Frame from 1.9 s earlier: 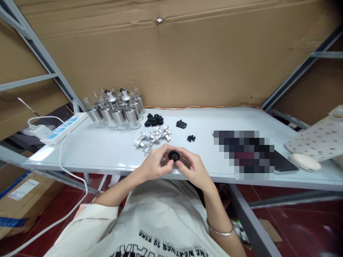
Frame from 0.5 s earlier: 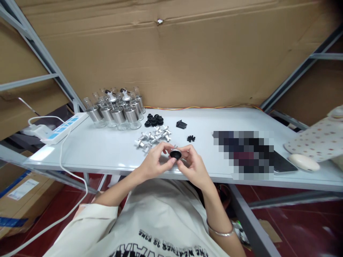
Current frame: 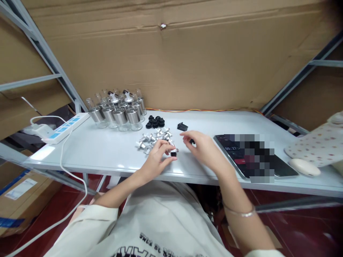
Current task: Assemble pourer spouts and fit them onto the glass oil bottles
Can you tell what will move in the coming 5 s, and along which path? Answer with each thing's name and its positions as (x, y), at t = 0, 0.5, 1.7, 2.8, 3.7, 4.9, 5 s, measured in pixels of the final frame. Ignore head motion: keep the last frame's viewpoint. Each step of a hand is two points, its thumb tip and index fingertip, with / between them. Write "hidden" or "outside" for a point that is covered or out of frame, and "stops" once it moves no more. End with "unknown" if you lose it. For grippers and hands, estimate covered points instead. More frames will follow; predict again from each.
silver pourer spout with black stopper: (174, 152) (175, 152) (177, 151) (179, 156) (179, 159) (175, 157) (176, 159)
black flip lever: hidden (180, 127) (183, 148) (188, 155) (182, 151) (176, 149) (177, 151)
left hand: (175, 157)/(176, 150) (176, 159)/(180, 154) (176, 160)/(182, 154) (175, 162)/(184, 148) (178, 168)/(185, 145) (178, 165)/(175, 148) (179, 167)/(176, 150)
right hand: (185, 140)/(178, 136) (180, 129)/(179, 128) (186, 146)/(183, 146) (188, 148)/(190, 150) (185, 151)/(181, 149) (177, 162)/(178, 155) (179, 158)/(180, 158)

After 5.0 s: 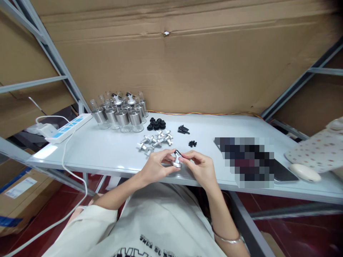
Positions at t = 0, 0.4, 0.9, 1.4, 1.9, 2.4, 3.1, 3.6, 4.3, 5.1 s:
silver pourer spout with black stopper: (176, 161) (175, 158) (175, 158) (178, 153) (178, 155) (178, 155) (179, 155) (179, 157) (182, 153) (192, 148)
black flip lever: (178, 153) (175, 150) (176, 150) (178, 144) (178, 147) (178, 145) (179, 145) (178, 148) (182, 145) (193, 140)
glass oil bottle with steel sleeve: (112, 117) (112, 117) (112, 117) (112, 117) (112, 117) (112, 117) (112, 117) (112, 117) (111, 116) (108, 111)
left hand: (179, 169)/(177, 152) (179, 166)/(173, 149) (180, 167)/(174, 149) (173, 157)/(178, 151) (173, 157)/(178, 153) (174, 162)/(182, 150) (174, 162)/(184, 151) (179, 166)/(185, 159) (113, 107)/(109, 101) (96, 87)/(91, 82)
right hand: (179, 159)/(181, 159) (176, 166)/(177, 154) (177, 162)/(180, 158) (182, 158)/(181, 154) (182, 160)/(181, 155) (181, 162)/(179, 152) (178, 164)/(181, 155) (179, 162)/(179, 159) (181, 158)/(180, 154) (190, 152)/(191, 149)

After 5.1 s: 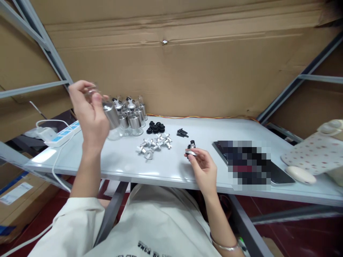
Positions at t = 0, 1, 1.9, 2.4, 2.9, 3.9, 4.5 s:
silver pourer spout with black stopper: (190, 151) (198, 145) (189, 136) (188, 136) (187, 137) (188, 139) (80, 91)
black flip lever: (192, 143) (204, 136) (192, 122) (192, 122) (191, 124) (189, 131) (73, 82)
glass oil bottle with steel sleeve: (110, 116) (179, 160) (179, 162) (181, 161) (181, 160) (180, 157) (100, 116)
left hand: (98, 93)/(93, 88) (193, 150)/(185, 132) (191, 151)/(187, 132) (194, 156)/(186, 131) (194, 164)/(185, 132) (192, 164)/(183, 137) (106, 107)/(78, 88)
right hand: (189, 155)/(190, 152) (202, 148)/(199, 142) (182, 145)/(184, 134) (180, 147)/(183, 134) (181, 147)/(182, 137) (185, 154)/(192, 139) (188, 151)/(192, 146)

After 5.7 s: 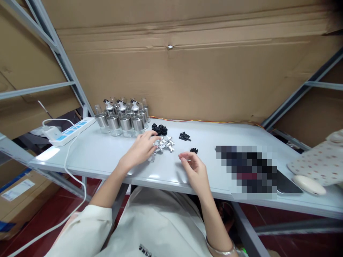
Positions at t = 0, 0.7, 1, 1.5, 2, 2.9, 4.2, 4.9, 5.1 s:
silver spout cap: hidden (178, 156) (176, 160) (185, 160) (181, 171) (181, 162) stops
left hand: (156, 144)/(160, 139) (174, 154)/(171, 154) (177, 161)/(171, 165) (178, 169)/(180, 157) (182, 178)/(185, 168) (181, 175)/(185, 168) stops
right hand: (182, 158)/(181, 158) (182, 159)/(181, 158) (179, 161)/(179, 159) (189, 156)/(185, 152) (182, 158)/(186, 162) (198, 159)/(196, 151) (187, 156)/(186, 155) (188, 156)/(189, 159) (186, 157)/(188, 159)

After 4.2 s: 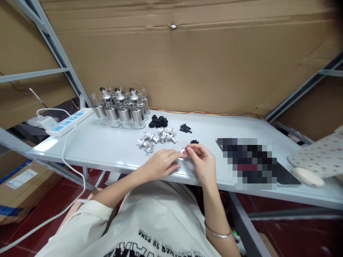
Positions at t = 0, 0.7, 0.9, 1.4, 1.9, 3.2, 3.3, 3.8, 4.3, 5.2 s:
left hand: (180, 165)/(184, 160) (180, 166)/(184, 160) (180, 166)/(184, 160) (180, 166)/(184, 160) (180, 165)/(184, 160) (178, 163)/(181, 147) (178, 163)/(181, 147) (177, 163)/(183, 147) (180, 163)/(184, 149) (157, 122)/(160, 121)
right hand: (187, 147)/(187, 146) (188, 148)/(190, 150) (187, 149)/(189, 150) (187, 150)/(189, 148) (186, 150)/(187, 147) (179, 159)/(185, 149) (179, 159)/(185, 149) (178, 160)/(185, 150) (177, 159)/(180, 148) (181, 154)/(187, 147)

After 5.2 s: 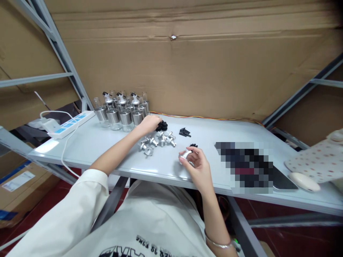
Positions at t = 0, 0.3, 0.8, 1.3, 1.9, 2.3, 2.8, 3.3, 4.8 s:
silver spout cap: (185, 155) (189, 155) (194, 152) (196, 157) (184, 156) (182, 155) (181, 156) (180, 157) (176, 154)
black ribbed stopper: (159, 126) (158, 128) (176, 158) (175, 157) (174, 153) (174, 154) (175, 155) stops
left hand: (157, 125)/(160, 125) (158, 124)/(161, 123) (177, 163)/(172, 160) (174, 161)/(173, 156) (172, 155)/(173, 151) (172, 156)/(175, 150) (172, 158)/(175, 154) (174, 159)/(176, 156) (175, 162)/(177, 151)
right hand: (181, 157)/(186, 151) (183, 156)/(190, 150) (188, 154)/(194, 148) (188, 154)/(190, 153) (188, 155)/(186, 155) (185, 156)/(184, 155) (182, 160)/(183, 157) (181, 160)/(181, 158) (179, 161)/(177, 150)

